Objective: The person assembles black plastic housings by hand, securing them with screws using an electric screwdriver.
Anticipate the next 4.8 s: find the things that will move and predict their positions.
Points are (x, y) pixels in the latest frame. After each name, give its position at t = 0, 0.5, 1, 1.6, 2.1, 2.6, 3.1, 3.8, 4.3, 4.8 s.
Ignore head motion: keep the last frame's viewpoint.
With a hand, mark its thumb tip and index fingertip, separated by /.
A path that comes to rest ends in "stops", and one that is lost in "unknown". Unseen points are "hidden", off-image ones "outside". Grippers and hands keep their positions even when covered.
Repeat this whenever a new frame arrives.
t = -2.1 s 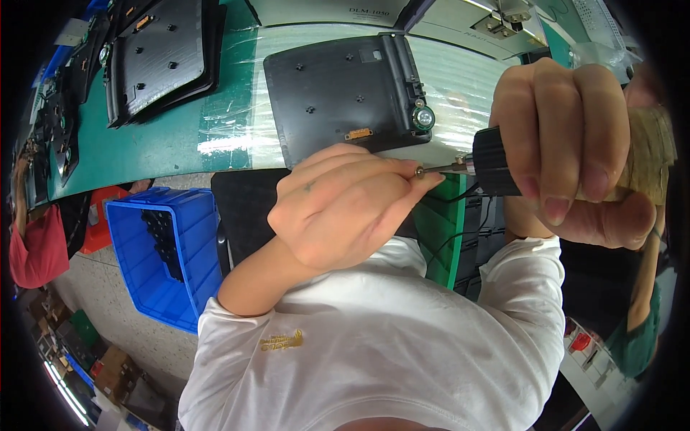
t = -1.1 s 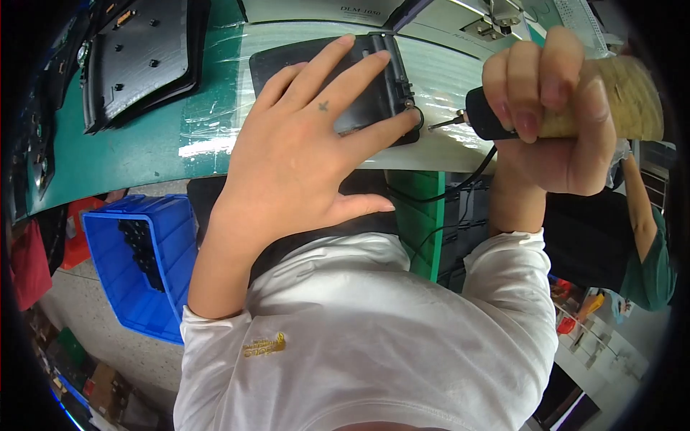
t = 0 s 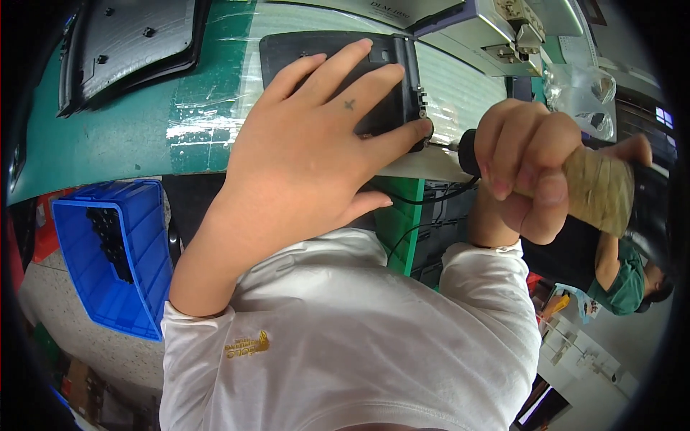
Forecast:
electric screwdriver with taped grip: (582, 185) (624, 168) (632, 63) (643, 94) (644, 105) (639, 92) (647, 110) (635, 90) (645, 131) (638, 104)
left hand: (375, 196)/(417, 131) (370, 189)/(420, 127) (366, 183)/(424, 128) (369, 176)/(424, 124) stops
right hand: (550, 181)/(543, 162) (602, 138)/(625, 120) unknown

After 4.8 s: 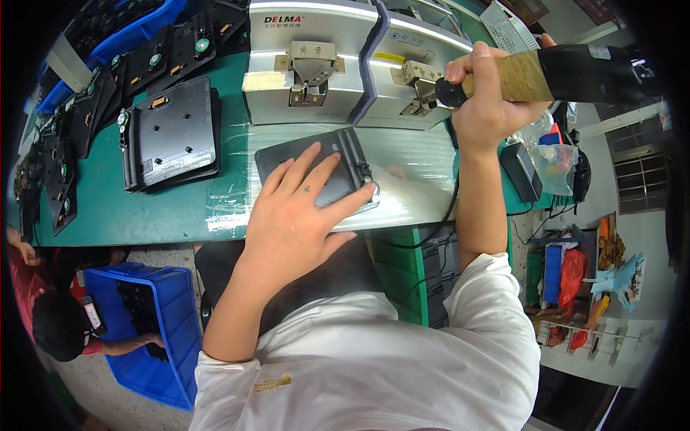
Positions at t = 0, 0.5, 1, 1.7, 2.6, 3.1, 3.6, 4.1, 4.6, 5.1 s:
electric screwdriver with taped grip: (523, 78) (527, 92) (437, 120) (401, 135) (394, 143) (389, 156) (382, 149) (382, 148) (413, 144) (454, 66)
black plastic housing: (315, 175) (314, 178) (317, 182) (320, 180) (315, 184) (313, 186) (312, 188) (312, 187) (320, 185) (317, 180)
left hand: (347, 236)/(373, 189) (344, 243)/(355, 181) (324, 222)/(319, 171) (327, 223)/(320, 173) (323, 237)/(327, 205) (319, 234)/(325, 205) (319, 235)/(325, 207) (320, 236)/(324, 208) (319, 235)/(325, 196) (321, 231)/(317, 194)
right hand: (479, 45)/(532, 46) (490, 73)/(517, 29) (416, 114)/(397, 58) (372, 147)/(368, 164) (336, 151)/(347, 137) (328, 150)/(382, 76) (327, 146)/(365, 82) (321, 170)/(341, 145) (359, 147)/(369, 146) (460, 11)/(494, 4)

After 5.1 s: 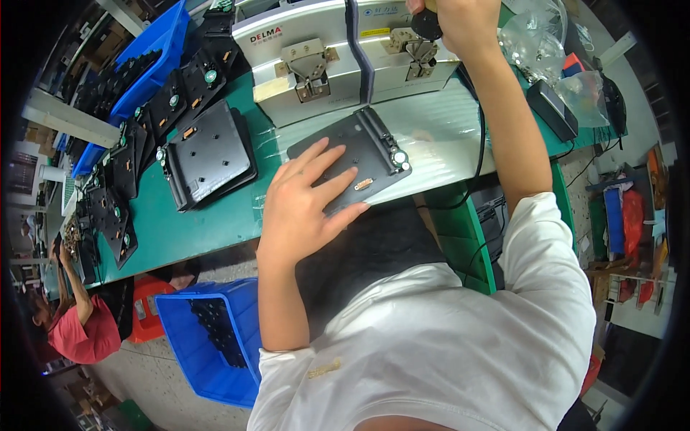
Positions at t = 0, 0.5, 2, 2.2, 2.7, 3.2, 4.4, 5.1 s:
electric screwdriver with taped grip: (433, 17) (442, 25) (367, 118) (378, 144) (552, 67) (540, 103) (534, 79) (534, 79)
black plastic housing: (348, 159) (352, 156) (348, 165) (349, 162) (352, 155) (313, 187) (206, 153) (210, 153)
stack of black plastic housings: (208, 156) (208, 156) (208, 156) (208, 156) (208, 156) (208, 156) (208, 156) (215, 182)
left hand: (363, 206)/(351, 172) (363, 208)/(357, 180) (366, 202)/(355, 169) (366, 202)/(357, 165) (363, 204)/(352, 158) (297, 218)/(290, 205) (183, 136)/(170, 122) (206, 169)/(169, 162)
right hand: outside outside (345, 144)/(360, 154) (346, 177)/(368, 171) (521, 39)/(537, 24) (508, 81)/(538, 80) (232, 169)/(258, 107) (220, 139)/(242, 129)

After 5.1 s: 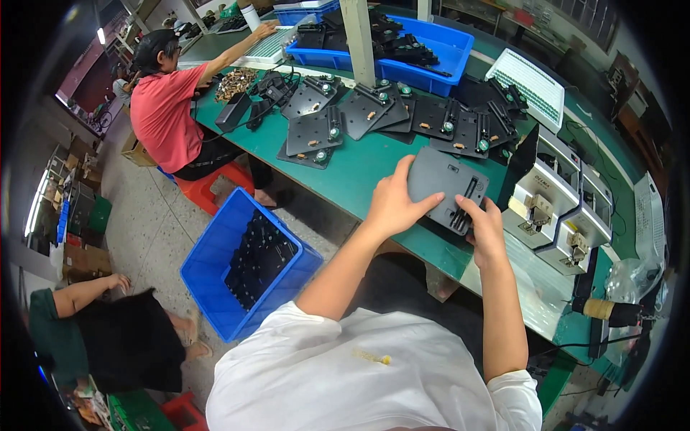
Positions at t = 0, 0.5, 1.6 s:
black plastic housing: (447, 189) (436, 198) (420, 212)
stack of black plastic housings: (444, 213) (434, 176) (445, 188)
left hand: (442, 197)/(412, 157) (435, 210)/(398, 147) (414, 229)/(403, 149)
right hand: (467, 194)/(468, 194) (451, 225)/(475, 178) (423, 230)/(475, 168)

